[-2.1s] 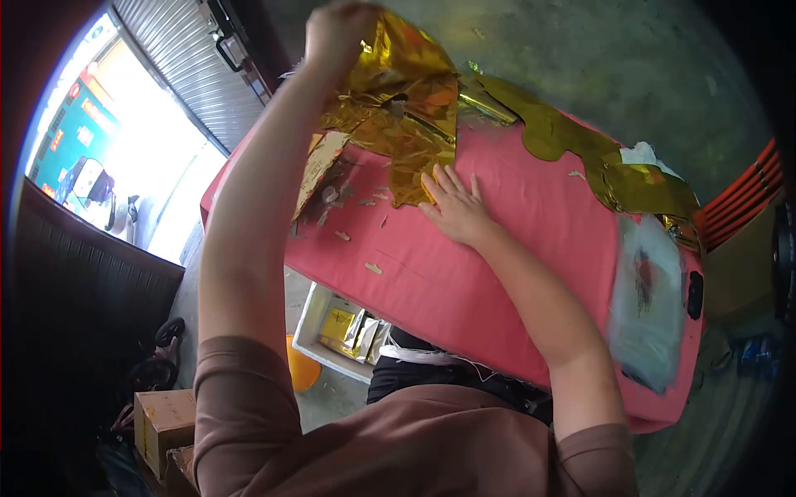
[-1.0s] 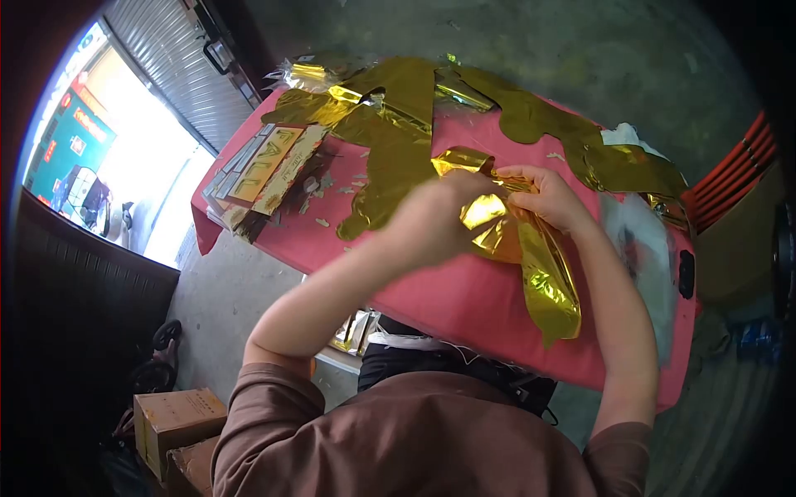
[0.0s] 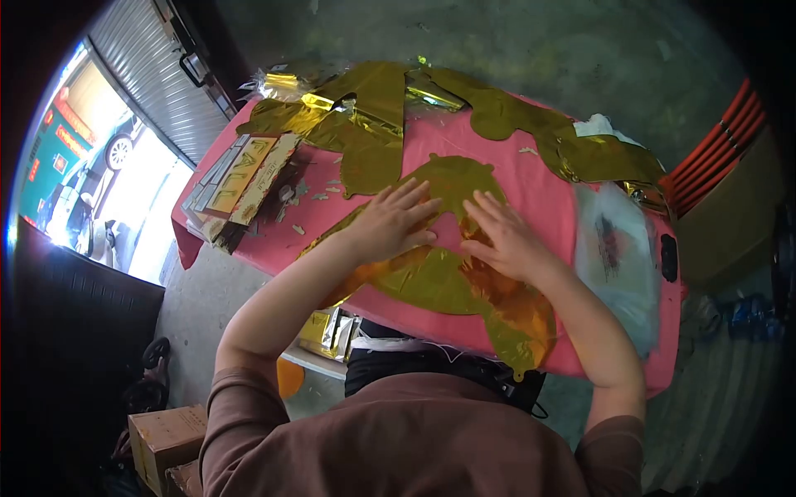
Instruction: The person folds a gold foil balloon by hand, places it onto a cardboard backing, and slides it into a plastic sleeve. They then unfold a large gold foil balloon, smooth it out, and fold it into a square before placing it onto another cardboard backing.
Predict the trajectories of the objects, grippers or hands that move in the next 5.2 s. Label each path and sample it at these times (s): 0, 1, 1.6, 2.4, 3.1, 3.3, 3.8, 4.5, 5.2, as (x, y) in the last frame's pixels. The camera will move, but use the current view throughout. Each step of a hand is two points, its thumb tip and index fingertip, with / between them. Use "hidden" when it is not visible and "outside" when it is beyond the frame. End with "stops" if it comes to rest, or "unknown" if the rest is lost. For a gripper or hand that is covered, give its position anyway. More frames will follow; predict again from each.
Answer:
gold foil letter A balloon: (442, 255) (471, 231) (525, 240) stops
gold foil letter balloon with long tab: (504, 112) (491, 103) (493, 96) (449, 78) (448, 215) (443, 223) (448, 223) (435, 237) (435, 238)
left hand: (425, 234)/(429, 200) (483, 122)/(479, 115) (500, 52)/(500, 56) (463, 112)/(464, 107) (388, 225)/(396, 194) (400, 239)/(400, 204) (408, 231)/(411, 190) (396, 240)/(402, 204) (393, 242)/(400, 204)
right hand: (465, 249)/(472, 207) (480, 166)/(494, 147) (489, 127)/(502, 110) (503, 95)/(453, 123) (472, 156)/(477, 156) (491, 156)/(506, 138) (442, 205)/(451, 172) (418, 220)/(434, 183) unknown

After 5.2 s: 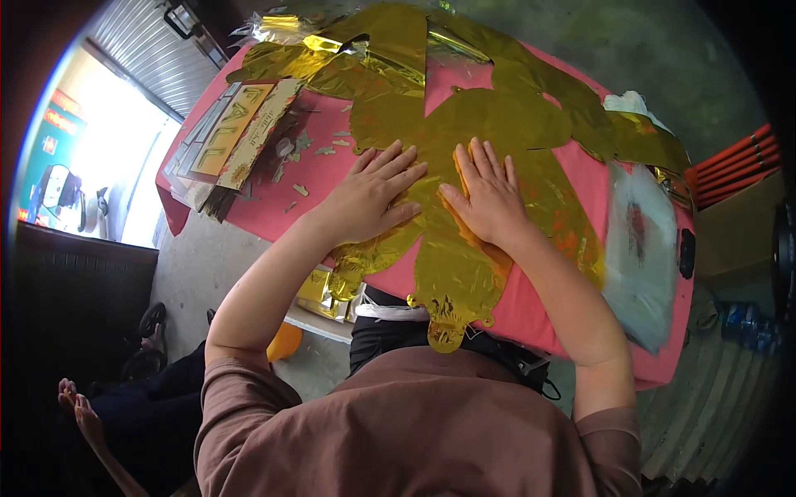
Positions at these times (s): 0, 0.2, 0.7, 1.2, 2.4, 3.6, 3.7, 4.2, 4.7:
gold foil letter balloon with long tab: (460, 205) (461, 203) (478, 210) (492, 197) (491, 141) stops
gold foil letter L balloon: (637, 139) (637, 139) (637, 139) (655, 146) (646, 148) (632, 144) stops
left hand: (413, 208)/(423, 164) (414, 209)/(423, 164) (464, 157)/(472, 132) (554, 166)/(564, 151) (613, 133)/(609, 136) (614, 131)/(611, 139) (616, 132)/(610, 138) (632, 133)/(619, 136) (630, 133)/(617, 137)

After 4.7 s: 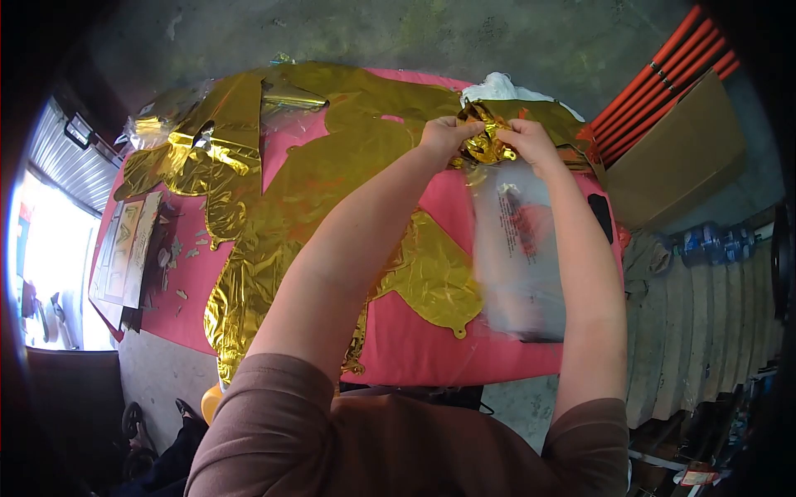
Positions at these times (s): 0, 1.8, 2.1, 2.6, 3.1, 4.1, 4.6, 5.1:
gold foil letter L balloon: (488, 133) (536, 24) (387, 40) (312, 256) (316, 262) (304, 264) (311, 255) (310, 253)
left hand: (483, 122)/(471, 132) (277, 239)/(283, 222) (279, 280)/(284, 255) (279, 281)/(284, 255) (280, 282)/(284, 252) (279, 282)/(276, 242) (280, 281)/(279, 245) (279, 281)/(281, 251)
right hand: (497, 131)/(497, 136) outside (494, 13)/outside (371, 313)/(336, 294) (354, 285)/(340, 250) unknown

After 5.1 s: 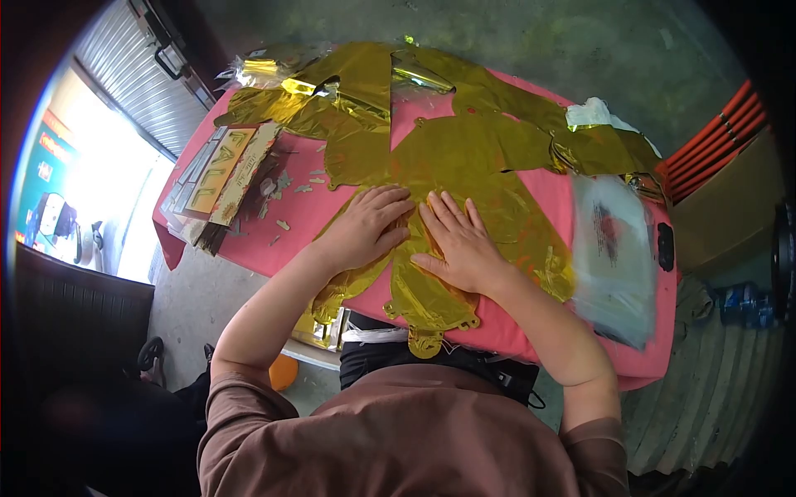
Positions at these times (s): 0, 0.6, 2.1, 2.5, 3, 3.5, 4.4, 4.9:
gold foil letter A balloon: (529, 236) (529, 236) (462, 233) (454, 236) (448, 232) (432, 233) (427, 220) (394, 233)
gold foil letter L balloon: (442, 211) (448, 204) (419, 244) (409, 252) (416, 301) (426, 302) stops
left hand: (403, 231)/(411, 204) (469, 169)/(471, 156) (466, 171)/(482, 159) (460, 174)/(475, 158) (459, 175)/(463, 166) (456, 161)/(467, 154) (451, 150)/(456, 126) (329, 245)/(316, 218)

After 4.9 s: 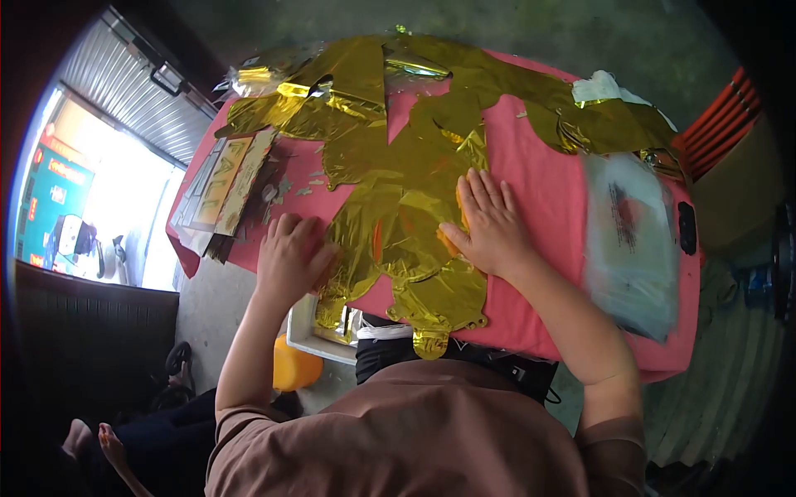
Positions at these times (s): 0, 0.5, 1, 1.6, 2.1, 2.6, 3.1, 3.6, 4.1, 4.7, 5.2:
gold foil letter A balloon: (392, 230) (386, 234) (427, 216) (438, 234) (440, 230) (440, 234) (434, 228) (437, 232) stops
left hand: (330, 247)/(315, 220) (337, 254)/(322, 225) (440, 276)/(445, 234) (422, 237)/(423, 187) (430, 241)/(427, 183) unknown

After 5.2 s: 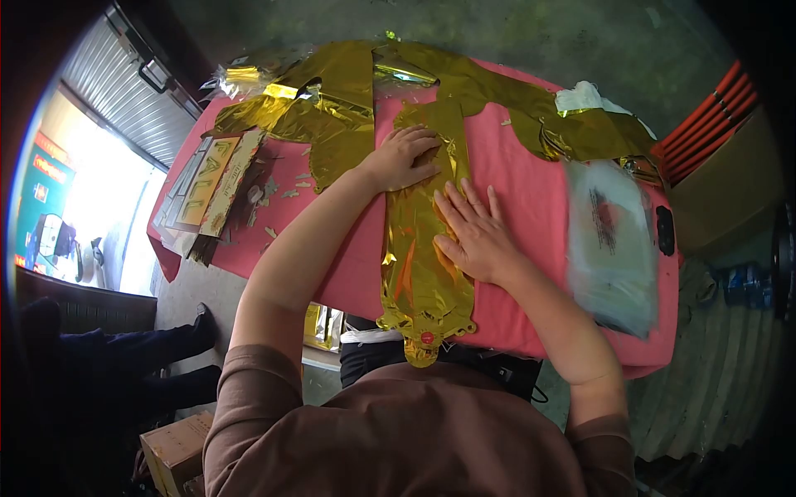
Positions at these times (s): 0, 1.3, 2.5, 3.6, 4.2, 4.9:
gold foil letter A balloon: (425, 236) (423, 241) (430, 256) (428, 190) (431, 187) (423, 185)
left hand: (436, 166)/(438, 141) (366, 270)/(391, 248) (383, 279)/(398, 267) (400, 222)/(392, 224) (401, 232)/(405, 192) (424, 266)/(436, 225)
right hand: (440, 238)/(441, 193) (447, 241)/(442, 198) (485, 261)/(463, 227) (463, 214)/(465, 212) (459, 213)/(465, 214) (452, 208)/(458, 186)

